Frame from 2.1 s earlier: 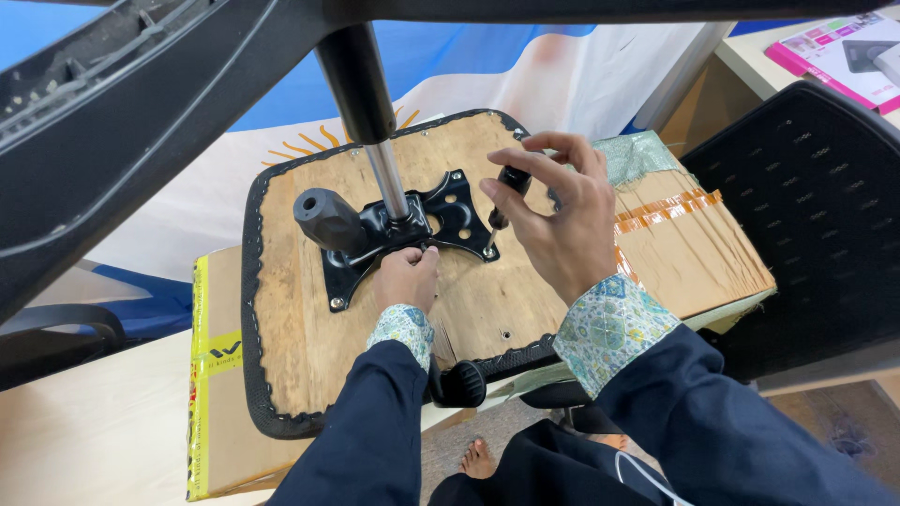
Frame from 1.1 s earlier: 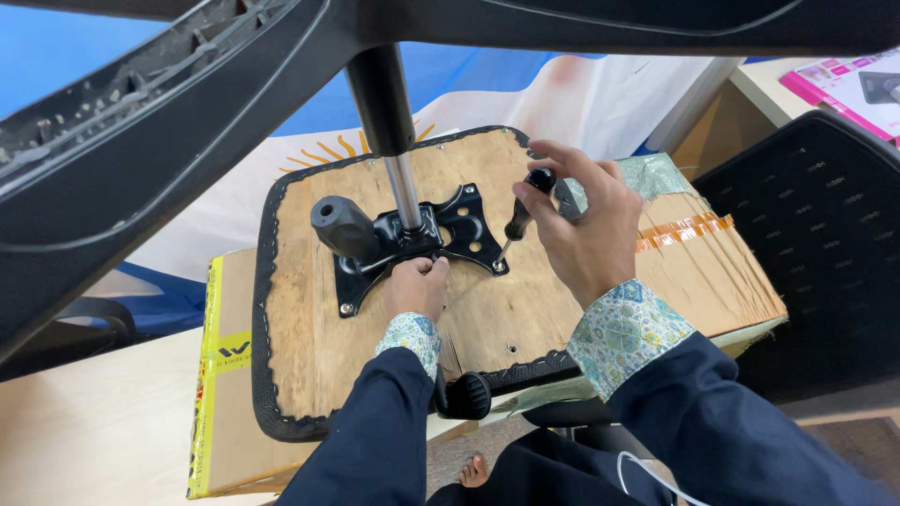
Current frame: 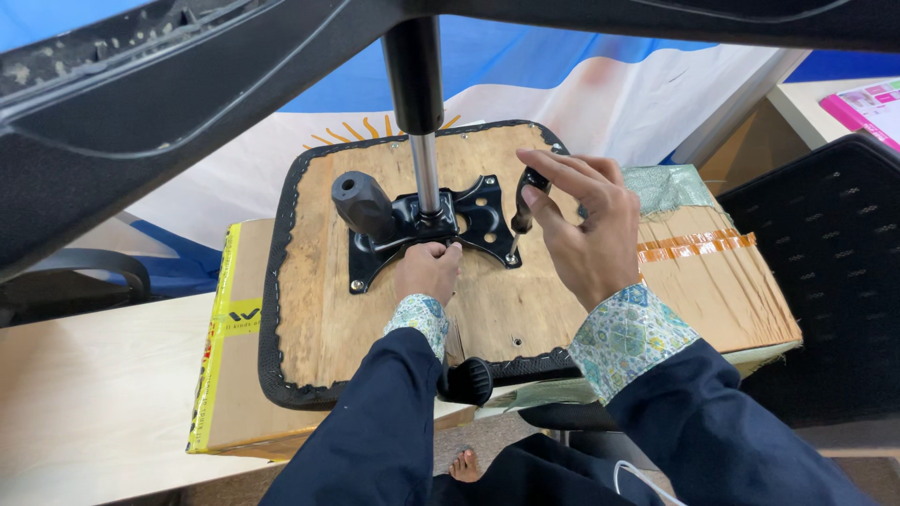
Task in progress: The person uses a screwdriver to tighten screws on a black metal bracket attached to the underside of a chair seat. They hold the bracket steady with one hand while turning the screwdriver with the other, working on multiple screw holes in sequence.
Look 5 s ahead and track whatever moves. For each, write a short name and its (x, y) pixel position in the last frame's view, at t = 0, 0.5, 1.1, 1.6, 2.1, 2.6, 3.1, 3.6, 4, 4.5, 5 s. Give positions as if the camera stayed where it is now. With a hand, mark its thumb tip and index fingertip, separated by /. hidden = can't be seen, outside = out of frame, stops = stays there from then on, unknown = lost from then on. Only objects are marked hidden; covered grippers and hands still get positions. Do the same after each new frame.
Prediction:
black-handled screwdriver: (526, 208) (534, 212) (543, 213) (545, 219) (558, 222) (553, 220) (554, 226) (553, 223) (551, 220) (541, 224) (545, 227)
right hand: (523, 197)/(523, 153) (531, 190)/(549, 157) (561, 195)/(559, 165) (548, 203)/(568, 171) (569, 206)/(597, 173) (569, 215)/(576, 175) (563, 204)/(591, 181) (560, 205)/(587, 172) (570, 214)/(577, 167) (557, 214)/(558, 179) (549, 205)/(578, 201)

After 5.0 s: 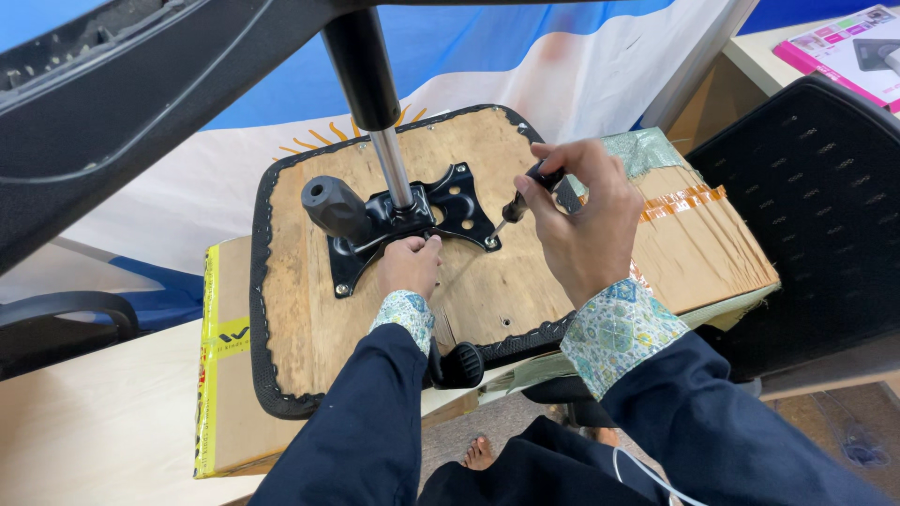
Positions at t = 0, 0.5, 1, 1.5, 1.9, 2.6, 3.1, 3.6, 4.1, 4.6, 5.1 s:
black-handled screwdriver: (519, 202) (510, 200) (511, 198) (504, 201) (498, 200) (500, 208) (509, 201) (503, 206) (503, 206) (501, 208) (495, 207)
right hand: (520, 181)/(547, 173) (506, 185)/(529, 156) (524, 186)/(522, 144) (501, 187)/(512, 153) (504, 190)/(496, 158) (492, 191)/(504, 166) (480, 198)/(506, 169) (484, 199)/(506, 152) (501, 195)/(507, 146) (492, 194)/(502, 161) (494, 194)/(494, 166)

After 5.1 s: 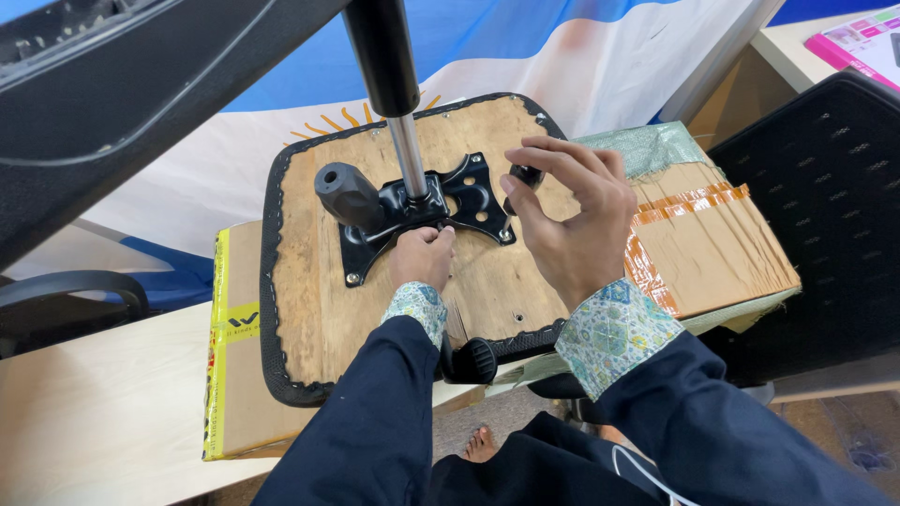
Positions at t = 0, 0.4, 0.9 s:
right hand: (512, 185)/(513, 156) (518, 177)/(537, 154) (487, 205)/(501, 173)

